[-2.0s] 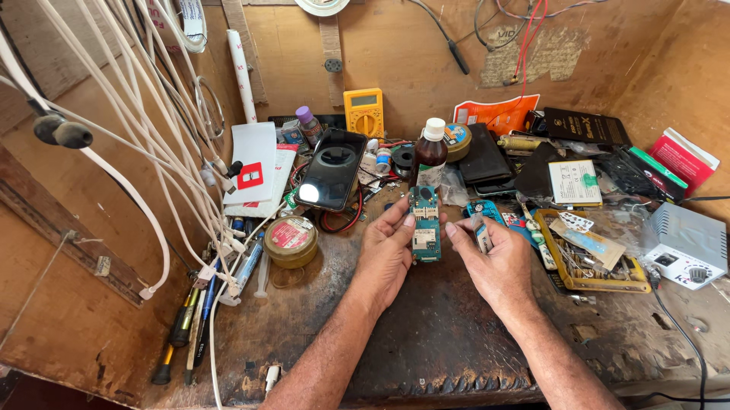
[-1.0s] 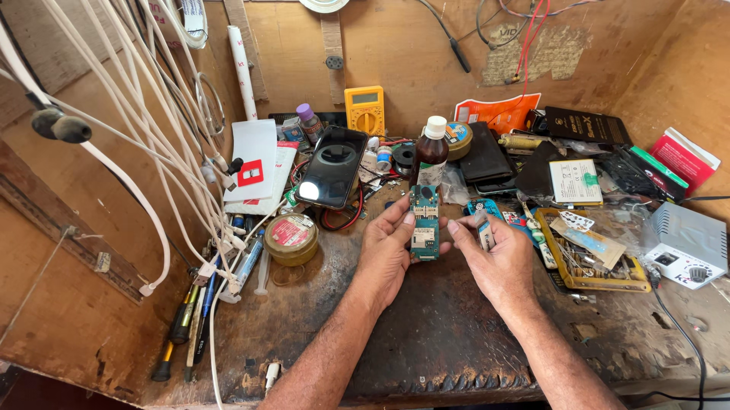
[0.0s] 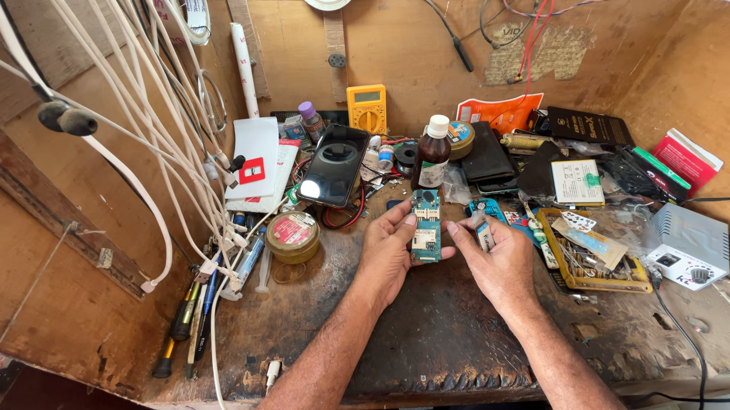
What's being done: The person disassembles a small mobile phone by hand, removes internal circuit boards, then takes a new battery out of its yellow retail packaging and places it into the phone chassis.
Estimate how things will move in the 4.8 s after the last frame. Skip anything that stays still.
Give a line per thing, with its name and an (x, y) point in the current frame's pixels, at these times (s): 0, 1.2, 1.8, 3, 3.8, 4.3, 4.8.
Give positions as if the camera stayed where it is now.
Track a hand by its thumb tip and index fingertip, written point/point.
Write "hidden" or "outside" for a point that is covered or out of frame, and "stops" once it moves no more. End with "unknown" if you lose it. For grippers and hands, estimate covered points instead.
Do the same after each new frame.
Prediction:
green phone circuit board: (425, 227) (438, 231) stops
yellow and black battery packaging card: hidden hidden hidden (707, 79) (707, 79) (558, 80) (669, 92)
small black and yellow TOTAL battery: hidden hidden hidden (718, 93) (718, 93) (703, 100) (688, 107)
clear plastic blister cover: hidden hidden hidden (718, 84) (718, 84) (701, 88) (685, 93)
left hand: (414, 214)/(428, 199) (430, 229)/(419, 204) (424, 209)/(421, 214) (222, 332)/(204, 319) (528, 301)/(559, 216) (619, 215)/(635, 132) (599, 188)/(620, 76)
right hand: (454, 228)/(457, 230) (483, 208)/(524, 172) (496, 218)/(517, 189) (324, 406)/(317, 334) (616, 249)/(639, 235) (624, 170)/(621, 172) (711, 149)/(695, 157)

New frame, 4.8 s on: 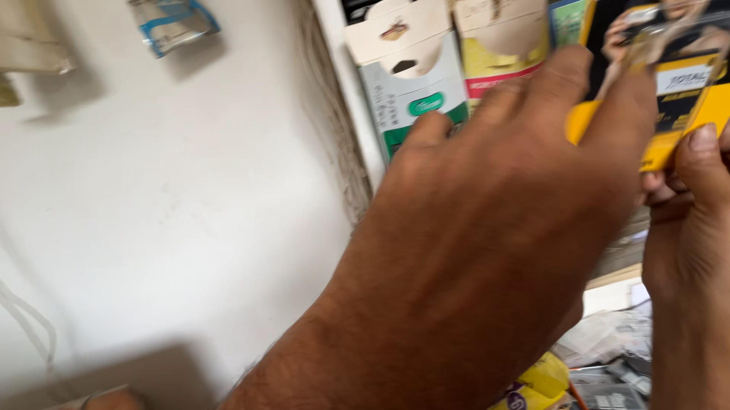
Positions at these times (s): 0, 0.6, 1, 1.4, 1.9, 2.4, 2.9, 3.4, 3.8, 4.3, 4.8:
yellow and black battery packaging card: (662, 80) (364, 188) (372, 155) (383, 200) (398, 201) (404, 194) (398, 233) (404, 230) (398, 228) (403, 229) (407, 236)
small black and yellow TOTAL battery: (682, 96) (400, 216) (388, 177) (392, 223) (397, 217) (404, 174) (401, 205) (409, 192) (404, 192) (411, 194) (432, 204)
clear plastic blister cover: (678, 80) (396, 205) (386, 169) (391, 216) (396, 210) (396, 168) (398, 197) (410, 175) (514, 180) hidden hidden
left hand: (590, 193)/(607, 64) (357, 107)/(424, 128) (330, 79)/(456, 88) (323, 151)/(419, 146) (356, 153)/(417, 154) (367, 136)/(421, 142) (375, 187)/(427, 193) (382, 186)/(434, 193) (375, 184)/(426, 188) (381, 184)/(431, 189) (394, 192)/(435, 203)
right hand: (697, 135)/(682, 144) (488, 248)/(470, 252) (493, 209)/(478, 212) (463, 229)/(469, 206) (413, 241)/(421, 202) (414, 195)/(431, 141) (409, 234)/(422, 169) (420, 217)/(443, 138) (546, 175)/(554, 155) (477, 193)/(491, 165) (434, 221)/(451, 194)

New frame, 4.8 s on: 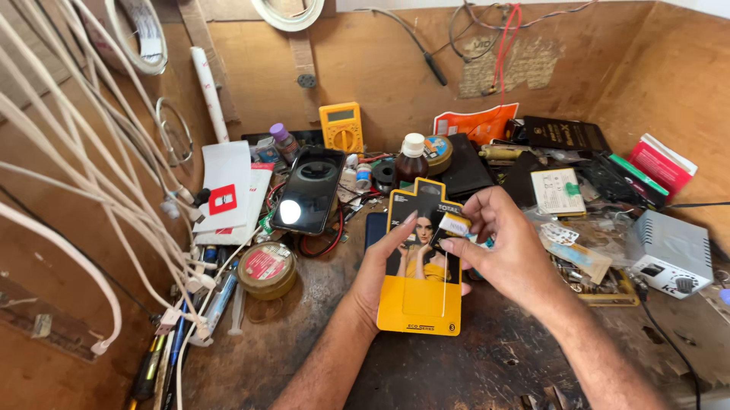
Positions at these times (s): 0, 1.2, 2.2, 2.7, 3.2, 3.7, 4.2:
yellow and black battery packaging card: (422, 260) (529, 208) stops
small black and yellow TOTAL battery: (453, 231) (567, 236) (426, 225) (427, 226) (433, 227) stops
left hand: (409, 215)/(450, 226) (479, 209)/(468, 197) (426, 231)/(426, 216) (428, 229)/(429, 214) (426, 225)/(426, 202) stops
right hand: (448, 243)/(465, 216) (558, 232)/(576, 233) (442, 225)/(443, 221) (441, 223)/(441, 223) (445, 224)/(447, 226) stops

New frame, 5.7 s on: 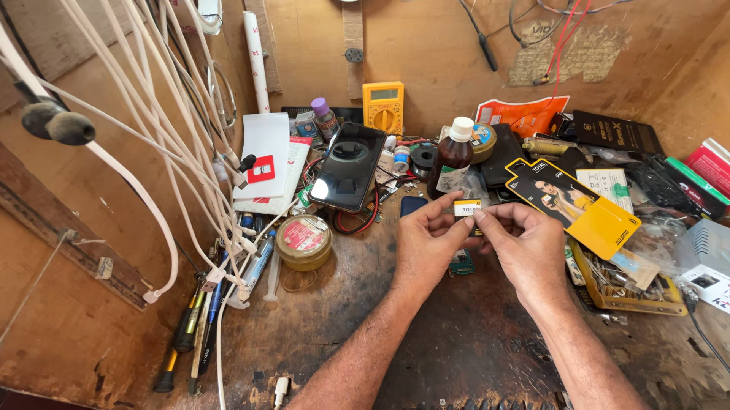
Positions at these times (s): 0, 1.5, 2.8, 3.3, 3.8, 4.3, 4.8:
small black and yellow TOTAL battery: (468, 216) (468, 219) (464, 219) (463, 220) (464, 220) (471, 218) (485, 218)
left hand: (468, 220)/(463, 193) (466, 222)/(464, 196) (461, 225)/(463, 197) (461, 226)/(463, 197) (460, 224)/(462, 197) (450, 213)/(466, 195) (428, 208)/(431, 200)
right hand: (479, 217)/(477, 215) (476, 220)/(476, 219) (476, 221)/(478, 215) (477, 222)/(478, 216) (481, 221)/(479, 218) (479, 223)/(479, 215) (492, 225)/(496, 217)

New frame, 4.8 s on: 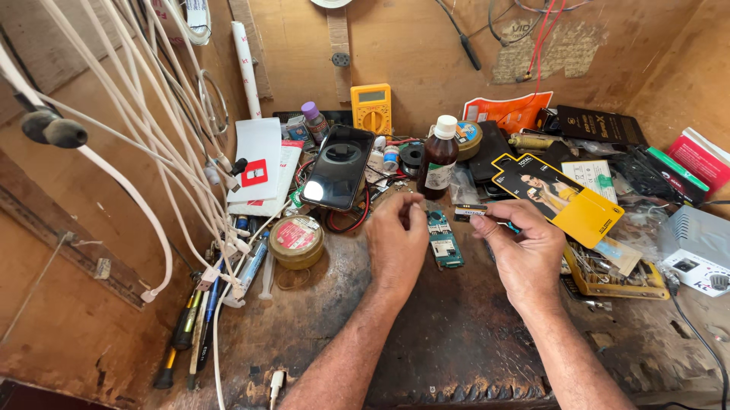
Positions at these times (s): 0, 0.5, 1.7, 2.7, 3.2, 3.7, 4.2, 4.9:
green phone circuit board: (443, 239) (443, 239) (459, 234) (429, 217) (428, 222) (425, 225) (433, 228) (433, 228)
small black and yellow TOTAL battery: (470, 213) (473, 214) (502, 214) (460, 212) (439, 219) stops
left hand: (416, 206)/(419, 198) (411, 214)/(413, 209) (457, 242)/(425, 217) (414, 206)/(437, 199) (416, 209)/(439, 201) (419, 213)/(440, 207) (428, 233)/(446, 215) (429, 248)/(446, 216)
right hand: (477, 220)/(480, 212) (477, 223)/(481, 210) (512, 209)/(507, 208) (477, 205)/(472, 189) (453, 205)/(449, 201) (448, 212)/(447, 203) (447, 247)/(445, 208) (448, 244)/(444, 209)

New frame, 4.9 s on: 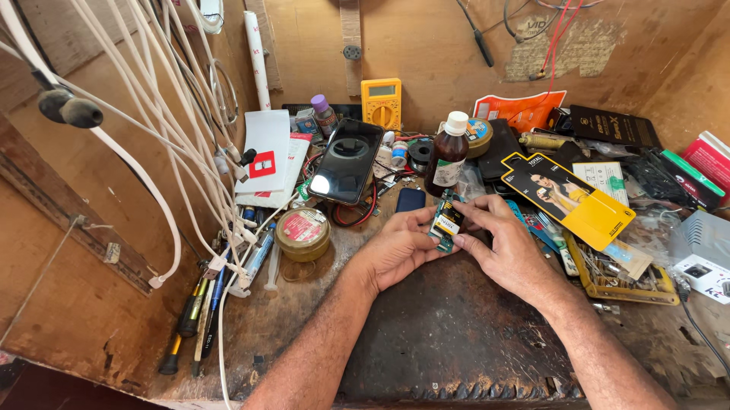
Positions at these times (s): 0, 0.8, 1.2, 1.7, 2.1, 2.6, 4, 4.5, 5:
green phone circuit board: (446, 223) (446, 223) (447, 224) (446, 223) (448, 225) (451, 228) (480, 202) (467, 213) (466, 215)
left hand: (438, 244)/(456, 213) (438, 245)/(453, 214) (437, 246)/(453, 215) (438, 246)/(452, 212) (440, 248)/(455, 211) (434, 202)/(457, 211) (431, 192)/(437, 200) (448, 201)/(456, 187) (452, 207)/(466, 195)
right hand: (457, 241)/(454, 206) (458, 243)/(452, 206) (458, 242)/(451, 207) (449, 244)/(453, 208) (449, 243)/(456, 208) (455, 237)/(462, 206) (499, 207)/(487, 204) (493, 209)/(471, 211) (499, 208)/(469, 213)

